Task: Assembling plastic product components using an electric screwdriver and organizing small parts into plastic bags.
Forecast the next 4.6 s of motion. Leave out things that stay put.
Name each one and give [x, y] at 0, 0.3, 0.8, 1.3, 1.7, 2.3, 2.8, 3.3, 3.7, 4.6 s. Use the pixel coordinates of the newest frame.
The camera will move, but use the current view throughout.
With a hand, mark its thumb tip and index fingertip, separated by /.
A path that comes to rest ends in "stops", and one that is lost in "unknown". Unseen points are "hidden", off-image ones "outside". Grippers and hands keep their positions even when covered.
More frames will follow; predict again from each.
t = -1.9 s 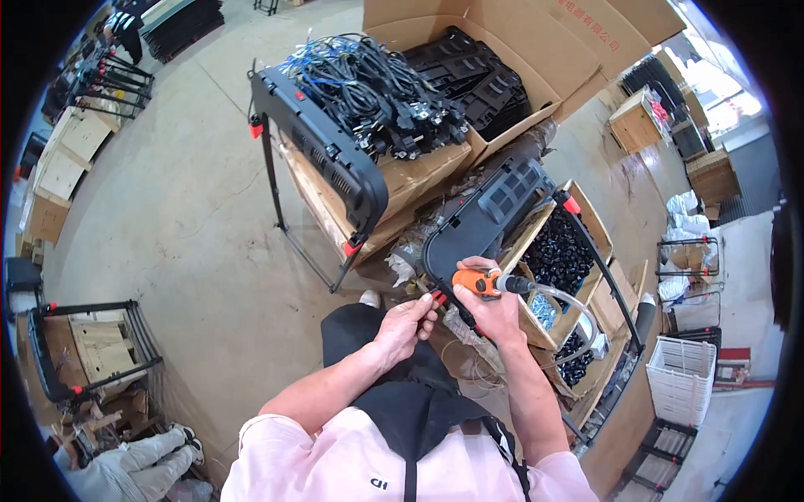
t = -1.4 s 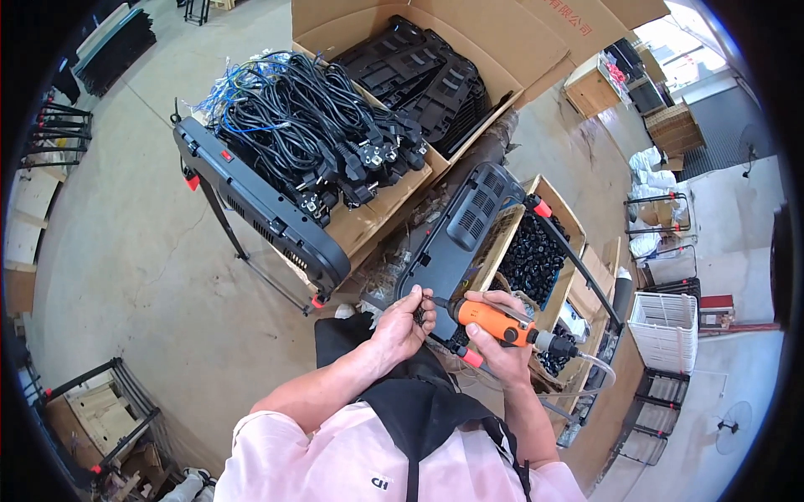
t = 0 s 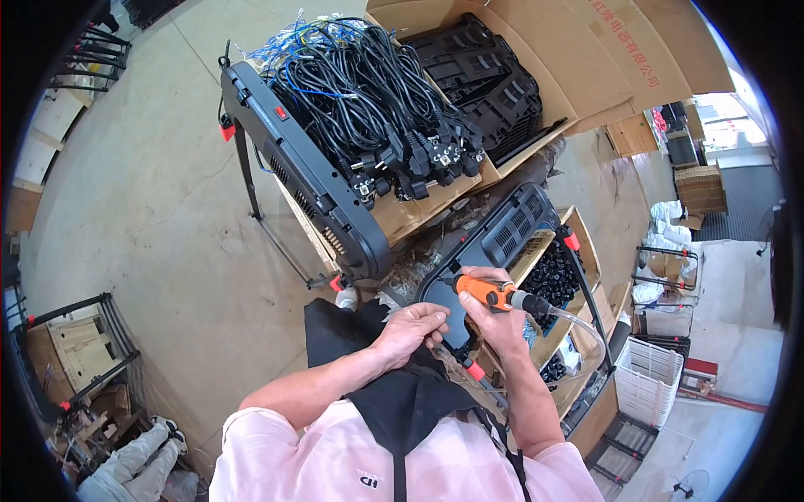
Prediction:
orange pneumatic screwdriver: [492, 294] [487, 297] [554, 313] [600, 298] [614, 249] [602, 232] [597, 228] [592, 228] [610, 234] [590, 203]
handful of small black screws: hidden hidden [464, 293] [526, 278] [540, 282] hidden hidden hidden [542, 237] hidden
left hand: [441, 313]/[448, 317] [432, 301]/[441, 306] [467, 263]/[477, 275] [532, 254]/[539, 263] [543, 266]/[550, 273] [538, 257]/[539, 262] [545, 250]/[546, 254] [542, 234]/[545, 245] [540, 216]/[547, 222] [542, 237]/[546, 242]
right hand: [463, 296]/[472, 276] [459, 301]/[469, 277] [526, 313]/[547, 284] [583, 294]/[597, 274] [603, 243]/[611, 232] [590, 229]/[594, 217] [585, 228]/[588, 218] [579, 229]/[583, 218] [597, 230]/[602, 216] [575, 202]/[580, 188]

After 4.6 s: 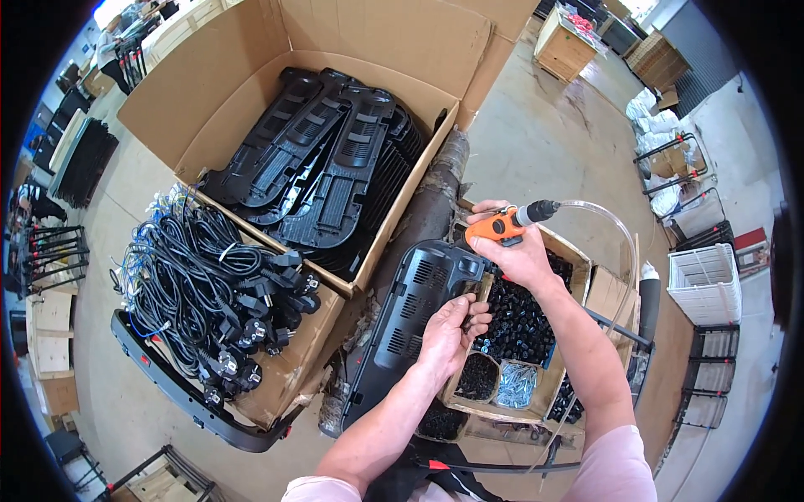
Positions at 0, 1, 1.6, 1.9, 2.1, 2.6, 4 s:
left hand: [463, 298]/[474, 299] [416, 284]/[430, 288] [421, 284]/[433, 287] [424, 283]/[435, 288] stops
right hand: [475, 243]/[478, 214] [486, 238]/[492, 208] [484, 230]/[489, 204] [481, 232]/[486, 205] [481, 231]/[489, 208] [483, 235]/[490, 207] [474, 231]/[482, 210]

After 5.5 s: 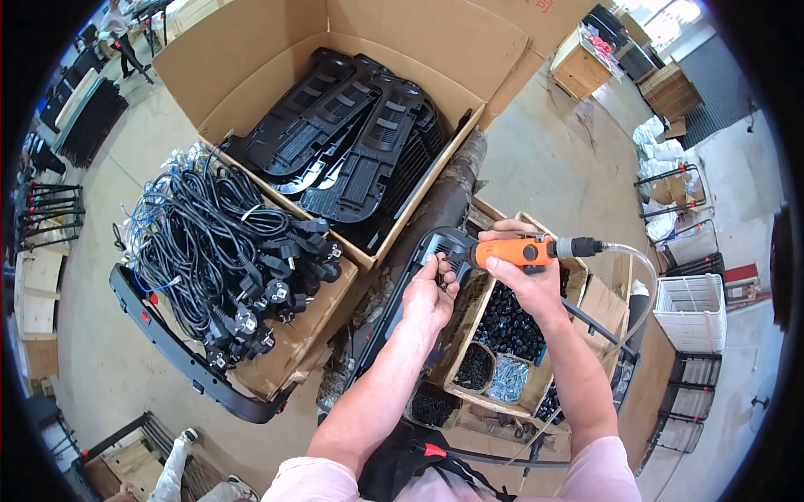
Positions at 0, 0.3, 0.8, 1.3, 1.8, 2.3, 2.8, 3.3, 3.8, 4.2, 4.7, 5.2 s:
orange pneumatic screwdriver: [518, 254] [515, 251] [490, 240] [460, 231] [464, 226] [513, 252] [587, 417] [566, 434] [546, 360] [544, 342] stops
left hand: [429, 254]/[442, 256] [434, 254]/[445, 254] [434, 249]/[441, 252] [440, 268]/[450, 264] [454, 368]/[466, 368] [433, 384]/[446, 389] [456, 402]/[447, 397] [477, 323]/[486, 312] [476, 313]/[482, 301] [474, 384]/[479, 382] [469, 403]/[475, 399] [465, 393]/[471, 395]
right hand: [492, 260]/[501, 225] [488, 261]/[496, 225] [464, 250]/[473, 217] [439, 246]/[441, 226] [440, 243]/[444, 225] [476, 265]/[491, 232] [572, 419]/[595, 394] [558, 434]/[572, 417] [533, 358]/[542, 343] [497, 364]/[500, 356] [500, 378]/[499, 373] [503, 384]/[502, 377]

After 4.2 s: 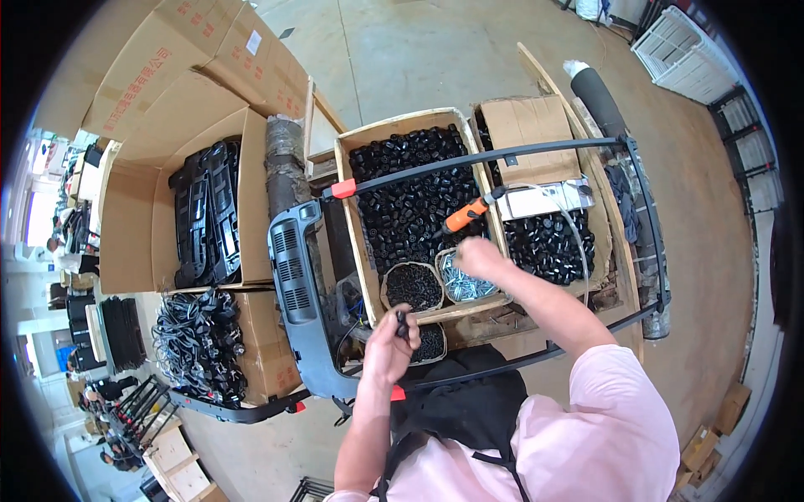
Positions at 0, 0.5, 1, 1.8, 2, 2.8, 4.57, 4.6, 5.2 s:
small black plastic cap: [402, 324] [408, 337] [397, 327] [376, 342] [366, 344] [337, 356] [334, 348] [333, 348] [282, 272]
silver screw: hidden hidden [421, 299] [375, 341] [363, 346] hidden hidden hidden hidden
left hand: [391, 312]/[405, 304] [400, 331]/[412, 323] [388, 324]/[403, 322] [369, 341]/[381, 345] [361, 347]/[374, 350] [337, 351]/[348, 356] [337, 351]/[349, 349] [336, 350]/[348, 348] [313, 350]/[338, 339]
right hand: [461, 263]/[462, 253] [473, 274]/[471, 268] [424, 294]/[425, 286] [370, 336]/[380, 328] [359, 341]/[369, 335] [338, 367]/[329, 357] [328, 353]/[325, 343] [329, 357]/[323, 346] [289, 281]/[284, 271]

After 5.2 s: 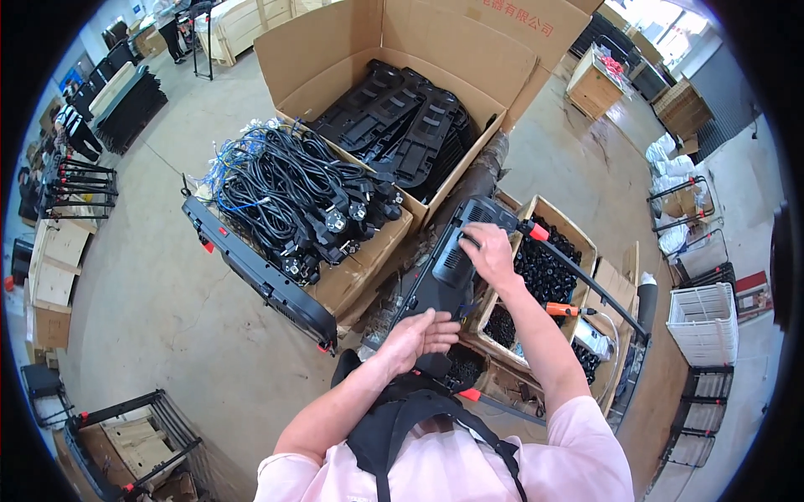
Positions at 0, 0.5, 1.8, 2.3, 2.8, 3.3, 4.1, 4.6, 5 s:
orange pneumatic screwdriver: [562, 309] [562, 309] [562, 309] [562, 309] [562, 309] [561, 305] [570, 308] [573, 305] [546, 285]
small black plastic cap: [464, 235] [456, 220] hidden hidden hidden hidden hidden hidden hidden
handful of small black screws: hidden hidden hidden hidden [487, 322] [498, 342] [492, 342] [480, 295] [473, 282]
left hand: [431, 310]/[449, 319] [427, 329]/[443, 335] [479, 334]/[484, 340] [484, 301]/[484, 308] [489, 309]/[493, 314] [500, 330]/[505, 331] [498, 326]/[500, 328] [477, 272]/[486, 280] [467, 259]/[477, 263]
right hand: [463, 245]/[465, 235] [456, 225]/[457, 216] [484, 334]/[483, 333] [491, 327]/[488, 325] [526, 327]/[528, 324] [537, 301]/[543, 300] [547, 302]/[558, 292] [544, 303]/[559, 281] [520, 287]/[536, 266]

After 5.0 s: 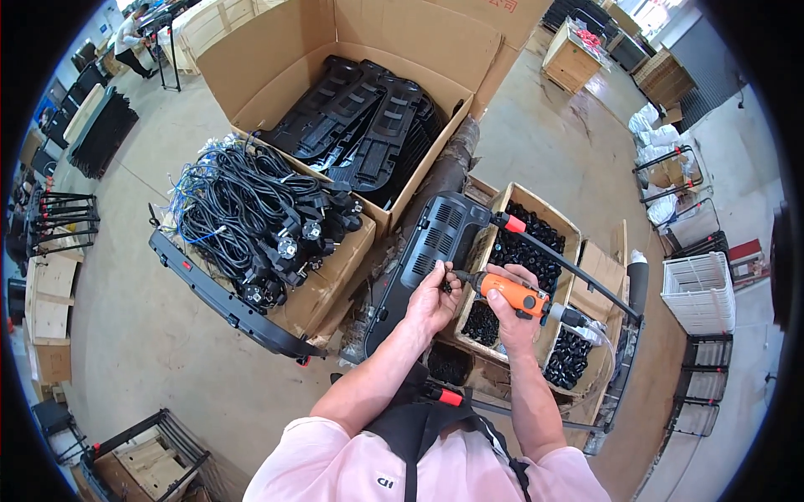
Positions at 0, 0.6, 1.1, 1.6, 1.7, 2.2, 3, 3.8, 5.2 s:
orange pneumatic screwdriver: [516, 295] [506, 261] [474, 209] [467, 203] [466, 199] [451, 183] [469, 212] [472, 263] [455, 214]
handful of small black screws: [446, 285] [452, 286] hidden hidden hidden hidden [420, 293] [422, 283] hidden
left hand: [437, 261]/[448, 265] [441, 265]/[458, 268] [447, 289]/[458, 289] [436, 286]/[446, 286] [434, 285]/[445, 285] [430, 278]/[442, 282] [412, 266]/[425, 270] [411, 260]/[423, 260] [430, 302]/[444, 304]
right hand: [491, 293]/[508, 268] [483, 261]/[501, 238] [455, 214]/[470, 194] [452, 211]/[464, 191] [450, 207]/[461, 188] [438, 201]/[445, 183] [450, 223]/[461, 197] [457, 268]/[471, 241] [441, 223]/[453, 202]

